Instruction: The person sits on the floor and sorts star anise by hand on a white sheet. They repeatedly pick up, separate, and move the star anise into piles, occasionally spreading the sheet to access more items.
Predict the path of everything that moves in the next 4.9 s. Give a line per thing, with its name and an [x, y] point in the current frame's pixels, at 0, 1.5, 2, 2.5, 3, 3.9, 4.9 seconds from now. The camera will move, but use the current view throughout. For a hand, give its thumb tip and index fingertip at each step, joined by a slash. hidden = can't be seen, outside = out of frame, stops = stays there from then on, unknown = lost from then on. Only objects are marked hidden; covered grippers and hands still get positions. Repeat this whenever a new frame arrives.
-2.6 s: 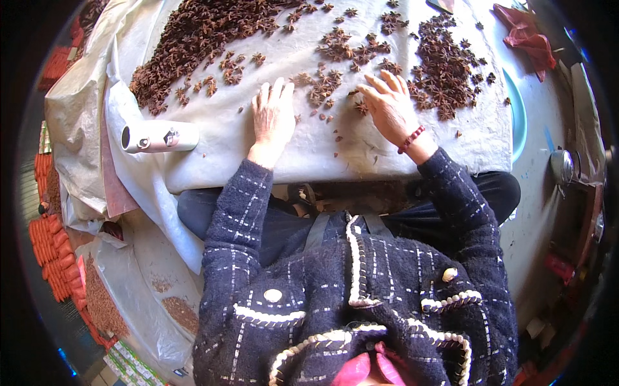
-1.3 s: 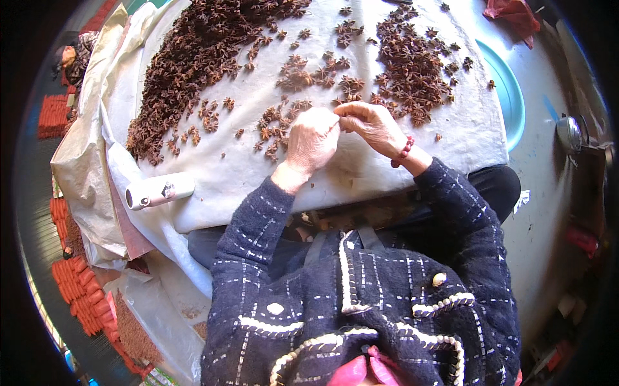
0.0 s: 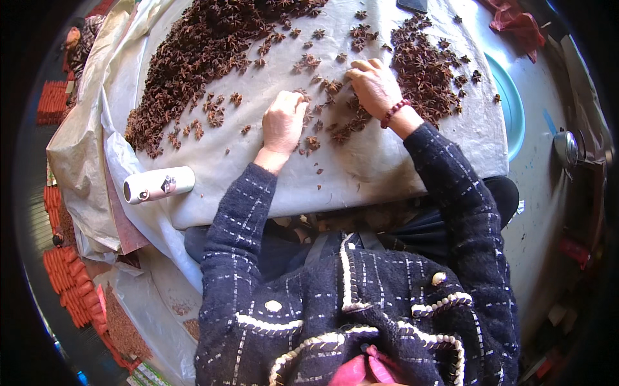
bunch of brown star anise: [331, 101] [331, 101] [331, 101] [331, 101] [319, 106] [355, 92] [355, 92]
left hand: [305, 103]/[303, 100] [267, 99]/[267, 97] [288, 111]/[286, 113] [320, 171]/[319, 169] [287, 144]/[284, 124] [285, 94]/[282, 85] [314, 104]/[318, 108]
right hand: [353, 83]/[345, 76] [311, 86]/[314, 88] [340, 163]/[340, 160] [331, 99]/[323, 94] [331, 125]/[321, 108] [321, 67]/[311, 63] [316, 118]/[320, 111]

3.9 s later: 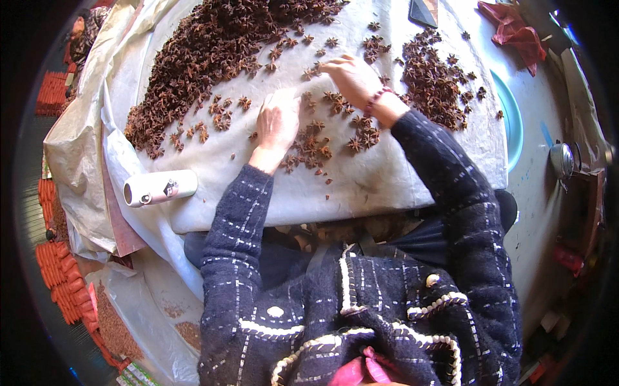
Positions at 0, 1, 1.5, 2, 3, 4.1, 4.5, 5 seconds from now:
bunch of brown star anise: [337, 125] [337, 125] [337, 125] [337, 125] [337, 125] [358, 118] [364, 114] [411, 85]
left hand: [295, 102]/[293, 92] [325, 114]/[328, 117] [323, 117]/[330, 108] [325, 102]/[331, 107] [318, 72]/[324, 68] [336, 176]/[330, 163] [341, 144]/[336, 118] [281, 178]/[271, 161]
right hand: [332, 76]/[323, 72] [326, 127]/[330, 121] [336, 128]/[338, 125] [351, 177]/[348, 175] [366, 204]/[357, 198] [360, 94]/[355, 82] [372, 138]/[365, 122] [384, 99]/[383, 85]

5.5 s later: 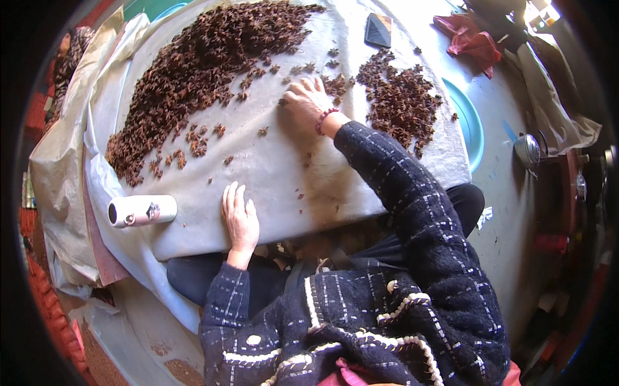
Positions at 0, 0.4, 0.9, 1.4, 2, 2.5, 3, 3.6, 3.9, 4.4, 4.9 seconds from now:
bunch of brown star anise: hidden [194, 105] [174, 102] [220, 105] [243, 120] [234, 145] stops
left hand: [251, 202]/[242, 186] [229, 148]/[206, 142] [185, 98]/[168, 99] [243, 112]/[225, 99] [257, 128]/[251, 112] [270, 156]/[267, 140] [304, 139]/[300, 136] [242, 125]/[239, 126] [239, 143]/[233, 129] [262, 163]/[263, 142] [257, 155]/[250, 157]
right hand: [294, 107]/[291, 96] [380, 102]/[381, 91] [329, 147]/[322, 126] [325, 143]/[318, 126] [320, 137]/[313, 122] [295, 92]/[295, 94] [317, 136]/[317, 136] [282, 146]/[282, 144] [260, 139]/[258, 138] [266, 159]/[265, 157] [291, 175]/[288, 174]

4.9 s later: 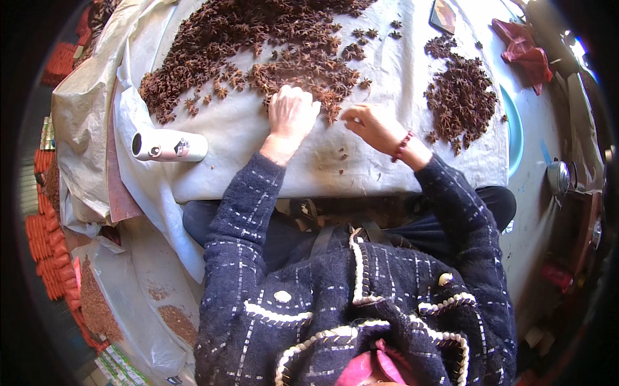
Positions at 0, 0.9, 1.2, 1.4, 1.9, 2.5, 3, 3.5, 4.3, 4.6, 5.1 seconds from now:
left hand: [316, 101]/[307, 102] [337, 122]/[333, 118] [282, 89]/[279, 93] [290, 92]/[292, 94] [309, 117]/[311, 121] [367, 200]/[367, 192] [275, 110]/[274, 104] [263, 77]/[265, 73] [282, 132]/[285, 125] [251, 66]/[249, 66] [250, 60]/[246, 63]
right hand: [350, 125]/[346, 124] [354, 106]/[354, 98] [334, 105]/[332, 90] [301, 98]/[302, 88] [324, 129]/[324, 125] [368, 83]/[365, 74] [376, 95]/[375, 92] [389, 93]/[385, 88] [287, 65]/[284, 62] [327, 46]/[321, 45] [342, 107]/[335, 103]

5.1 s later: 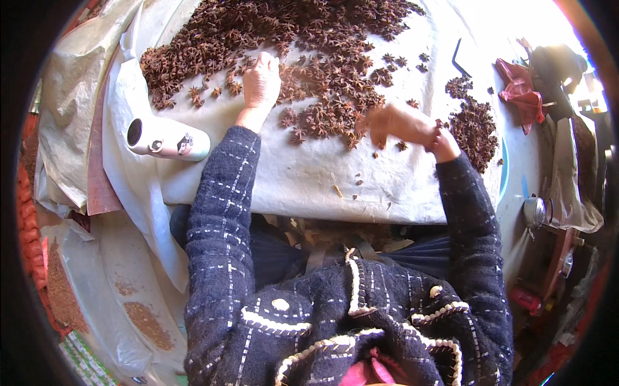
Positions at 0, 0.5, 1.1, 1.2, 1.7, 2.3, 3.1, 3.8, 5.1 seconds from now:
left hand: [276, 59]/[271, 61] [335, 179]/[332, 174] [280, 52]/[273, 57] [282, 51]/[273, 55] [279, 80]/[276, 85] [263, 116]/[267, 117] [296, 128]/[299, 114] [303, 142]/[305, 136] [333, 129]/[334, 128]
right hand: [368, 131]/[359, 124] [320, 69]/[326, 70] [384, 88]/[385, 92] [388, 113]/[386, 116] [340, 90]/[339, 88] [313, 61]/[318, 60] [363, 95]/[356, 88] [345, 93]/[346, 93] [385, 85]/[388, 84]

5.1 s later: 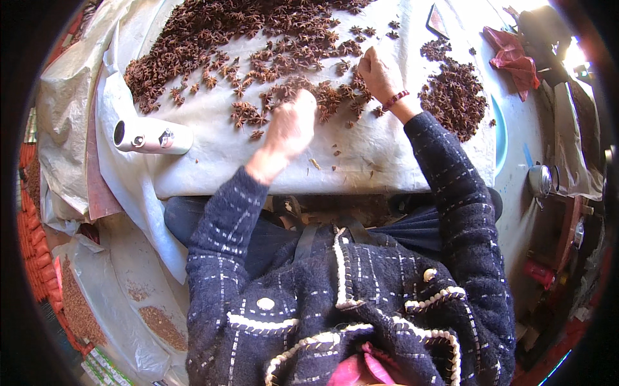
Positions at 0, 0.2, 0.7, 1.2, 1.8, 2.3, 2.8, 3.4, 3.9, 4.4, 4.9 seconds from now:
left hand: [309, 107]/[310, 106] [345, 179]/[341, 179] [342, 63]/[338, 63] [336, 62]/[338, 64] [336, 177]/[339, 166] [253, 130]/[256, 127] [248, 118]/[249, 111] [294, 160]/[296, 156] [286, 106]/[288, 101] [287, 81]/[286, 78] [262, 83]/[258, 80]
right hand: [361, 59]/[365, 58] [364, 56]/[367, 56] [379, 152]/[369, 143] [378, 91]/[373, 89] [331, 61]/[320, 56] [342, 58]/[342, 55] [371, 111]/[379, 116] [374, 119]/[371, 114] [376, 95]/[379, 93] [358, 124]/[356, 120] [341, 79]/[339, 76]

